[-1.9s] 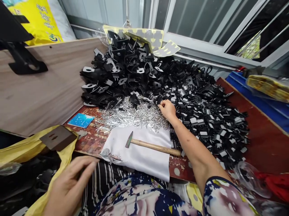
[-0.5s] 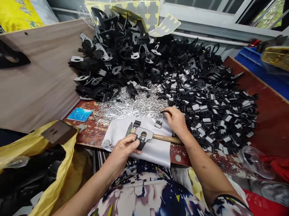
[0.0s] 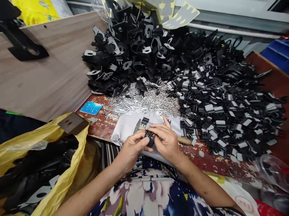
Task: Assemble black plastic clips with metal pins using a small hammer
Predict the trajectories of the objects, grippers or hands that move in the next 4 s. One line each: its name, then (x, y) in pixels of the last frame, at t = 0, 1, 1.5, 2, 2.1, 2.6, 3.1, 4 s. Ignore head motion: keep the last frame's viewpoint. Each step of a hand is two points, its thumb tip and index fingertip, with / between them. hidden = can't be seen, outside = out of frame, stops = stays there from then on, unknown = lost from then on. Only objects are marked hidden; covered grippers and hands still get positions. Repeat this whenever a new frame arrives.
black plastic plate with hole: (149, 136) (147, 134) (150, 138) (152, 139) (150, 139) (142, 134) (133, 130) (132, 135)
small black plastic clip: (149, 134) (145, 138) (147, 142) (152, 147) (150, 147) (137, 139) (125, 137) (129, 141)
left hand: (152, 138)/(153, 140) (145, 140)/(145, 143) (149, 143)/(145, 145) (156, 152)/(151, 156) (154, 153)/(149, 157) (140, 138)/(136, 143) (121, 128)/(128, 133) (132, 130)/(132, 136)
right hand: (155, 134)/(145, 132) (175, 126)/(166, 123) (169, 119)/(168, 122) (156, 155)/(158, 153) (155, 156)/(157, 153) (156, 118)/(158, 121) (159, 111)/(155, 110) (135, 138)/(133, 144)

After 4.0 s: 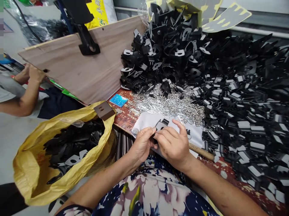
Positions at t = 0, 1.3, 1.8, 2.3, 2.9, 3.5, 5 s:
small wooden-handled hammer: (187, 145) (170, 142) (170, 144) (180, 151) stops
black plastic plate with hole: (156, 133) (141, 139) (139, 138) hidden hidden hidden hidden
black plastic plate with hole: hidden hidden hidden (182, 90) (153, 146) (161, 135) (156, 134)
small black plastic clip: (165, 122) (165, 122) (165, 122) (165, 122) (165, 122) (166, 124) (153, 139)
left hand: (157, 129)/(155, 135) (139, 134)/(144, 139) (131, 135)/(134, 135) (107, 136)/(108, 137) (148, 132)/(150, 142) (160, 140)/(159, 141) (156, 139)/(154, 141)
right hand: (160, 137)/(156, 142) (173, 146)/(164, 133) (167, 145)/(162, 137) (181, 92)/(182, 87) (167, 136)/(158, 132) (171, 125)/(164, 123) (192, 115)/(190, 115)

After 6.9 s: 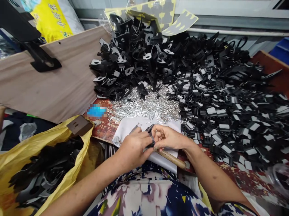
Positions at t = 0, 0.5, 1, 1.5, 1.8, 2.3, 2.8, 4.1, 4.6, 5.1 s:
small wooden-handled hammer: (162, 152) (162, 152) (162, 152) (162, 152) (162, 152) (155, 146) (147, 149) (153, 147) stops
black plastic plate with hole: (150, 136) (131, 134) (126, 136) (129, 139) (129, 141) (116, 148) (123, 147) hidden hidden hidden
black plastic plate with hole: hidden hidden hidden hidden hidden hidden hidden (140, 92) (147, 102) (137, 144)
small black plastic clip: (150, 144) (124, 140) (118, 142) (126, 147) (125, 152) hidden hidden hidden hidden hidden
thin metal pin: hidden hidden (142, 128) (127, 143) hidden hidden hidden hidden hidden hidden
left hand: (152, 146)/(150, 149) (130, 140)/(126, 145) (115, 133)/(122, 139) (126, 136)/(131, 141) (127, 140)/(128, 146) (111, 147)/(116, 147) (118, 142)/(126, 145) (75, 157)/(77, 151) (121, 145)/(122, 133) (136, 149)/(131, 162)
right hand: (153, 148)/(154, 137) (155, 123)/(152, 126) (146, 127)/(145, 130) (131, 141)/(131, 145) (129, 147)/(128, 154) (154, 145)/(155, 144) (153, 150)/(141, 139) (138, 100)/(138, 91) (149, 99)/(147, 101) (165, 131)/(170, 131)

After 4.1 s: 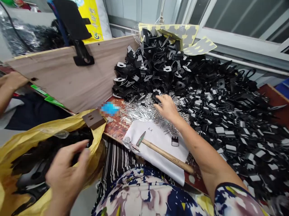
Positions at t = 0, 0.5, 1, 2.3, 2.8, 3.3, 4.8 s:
black plastic plate with hole: (158, 100) (164, 110) (151, 149) (142, 141) (146, 141) stops
small black plastic clip: (175, 142) (175, 142) (174, 140) (140, 148) (140, 148) (141, 149) (141, 151)
left hand: (96, 150)/(97, 145) (137, 147)/(139, 135) (151, 154)/(144, 165) (141, 151)/(142, 153) (148, 148)/(143, 157) (145, 149)/(140, 154) (143, 140)/(143, 145)
right hand: (154, 106)/(156, 99) (167, 108)/(164, 110) (175, 141)/(179, 142) (154, 130)/(152, 131) (153, 152)/(143, 150) (161, 127)/(158, 130) (148, 147)/(147, 151)

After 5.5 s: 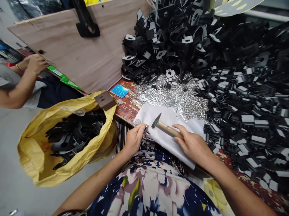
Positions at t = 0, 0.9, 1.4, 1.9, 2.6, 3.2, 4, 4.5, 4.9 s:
small wooden-handled hammer: (180, 136) (175, 138) (181, 132) (182, 132) (186, 135) stops
black plastic plate with hole: hidden hidden hidden (149, 79) (150, 93) (151, 109) (184, 132) (182, 129) (179, 128)
small black plastic clip: hidden hidden hidden hidden hidden (215, 150) (184, 131) (182, 130) (179, 132)
left hand: (144, 126)/(148, 128) (142, 125)/(147, 131) (86, 111)/(89, 115) (152, 83)/(151, 80) unknown
right hand: (178, 137)/(175, 129) (174, 138)/(167, 126) (177, 130)/(172, 124) (176, 131)/(172, 125) (209, 140)/(203, 138) (217, 155)/(213, 145) (189, 130)/(181, 125) (188, 129)/(179, 124) (185, 132)/(176, 126)

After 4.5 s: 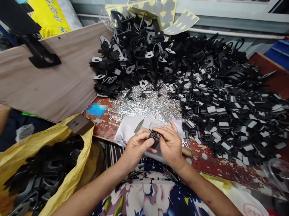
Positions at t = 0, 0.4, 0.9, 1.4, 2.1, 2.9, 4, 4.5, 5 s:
black plastic plate with hole: (154, 136) (153, 135) (145, 132) (143, 140) (144, 134) (149, 130) (141, 131) (137, 136) (129, 163)
small black plastic clip: (154, 136) (154, 139) (144, 138) (141, 144) (141, 139) (143, 138) (137, 139) (133, 140) (129, 159)
thin metal pin: hidden hidden hidden hidden hidden hidden (139, 137) (137, 141) (133, 159)
left hand: (156, 140)/(158, 141) (155, 140)/(156, 141) (145, 140)/(145, 142) (142, 143)/(140, 146) (142, 141)/(142, 142) (151, 140)/(146, 145) (138, 130)/(141, 134) (135, 144)/(136, 141) (126, 162)/(128, 161)
right hand: (161, 134)/(151, 131) (160, 137)/(150, 134) (167, 128)/(160, 124) (155, 109)/(153, 111) (163, 123)/(163, 124) (171, 127)/(169, 128) (144, 138)/(140, 141) (142, 141)/(138, 146) (136, 163)/(132, 169)

